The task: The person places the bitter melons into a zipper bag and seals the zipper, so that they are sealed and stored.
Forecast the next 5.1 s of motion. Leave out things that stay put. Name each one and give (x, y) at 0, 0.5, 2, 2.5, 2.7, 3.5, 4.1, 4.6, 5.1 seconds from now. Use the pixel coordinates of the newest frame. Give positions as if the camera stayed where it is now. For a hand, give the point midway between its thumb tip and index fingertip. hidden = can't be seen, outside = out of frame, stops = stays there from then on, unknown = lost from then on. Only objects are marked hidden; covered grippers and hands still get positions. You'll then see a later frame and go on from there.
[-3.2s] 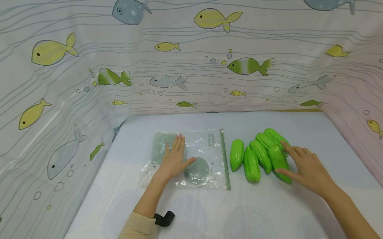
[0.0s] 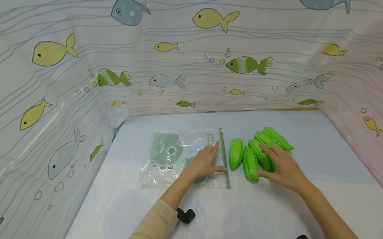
left hand: (219, 156) (218, 157) (214, 160) (213, 161) (213, 161) (215, 158) (217, 155) (216, 158) (214, 157)
right hand: (256, 161) (240, 164) (222, 171) (221, 171) (220, 170) (217, 173) (218, 175) stops

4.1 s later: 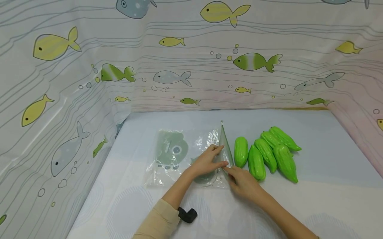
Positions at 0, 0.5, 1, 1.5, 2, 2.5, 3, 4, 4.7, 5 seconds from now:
right hand: (223, 175) (223, 180) (223, 177) (225, 176) (224, 177) (224, 175) (228, 171) (236, 156) (237, 151) (238, 151)

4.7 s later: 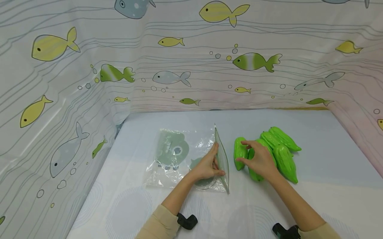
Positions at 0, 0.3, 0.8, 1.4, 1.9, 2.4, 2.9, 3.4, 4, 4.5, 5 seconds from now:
small green bitter melon: (241, 153) (240, 153) (238, 153) (233, 152) (233, 150) (238, 147) (242, 145) (245, 143) (239, 147) (221, 159) (222, 158)
left hand: (218, 158) (218, 158) (218, 158) (218, 159) (217, 159) (218, 158) (218, 158) (218, 158) (219, 158) (221, 162) (222, 165)
right hand: (237, 152) (238, 151) (237, 152) (230, 154) (233, 153) (237, 150) (241, 148) (244, 147) (238, 151) (220, 162) (221, 160)

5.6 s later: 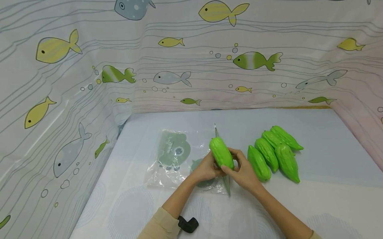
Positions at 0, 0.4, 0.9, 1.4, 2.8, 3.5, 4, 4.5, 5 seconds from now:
small green bitter melon: (221, 154) (225, 154) (228, 155) (226, 154) (214, 151) stops
left hand: (223, 164) (221, 156) stops
right hand: (221, 158) (225, 158) (228, 158) (228, 158) (233, 159) (239, 162) (248, 161) (252, 162) (254, 163)

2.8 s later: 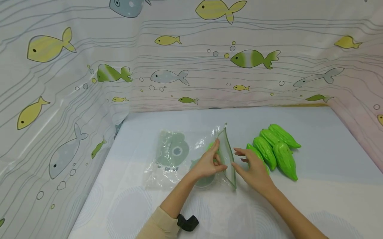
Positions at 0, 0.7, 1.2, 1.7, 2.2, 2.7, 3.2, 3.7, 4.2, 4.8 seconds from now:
right hand: (231, 158) (237, 161) (246, 160) (251, 161) (252, 162) (254, 164) (256, 164) (255, 166) (255, 166) (258, 162)

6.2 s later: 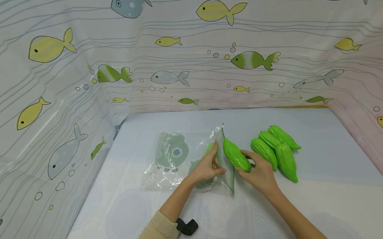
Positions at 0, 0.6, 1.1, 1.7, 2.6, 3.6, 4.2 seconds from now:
pointed green bitter melon: (236, 156) (233, 158) (232, 158) (227, 161) (216, 158) stops
right hand: (237, 162) (233, 163) (231, 162) (230, 164) (227, 168) (235, 169) (246, 169)

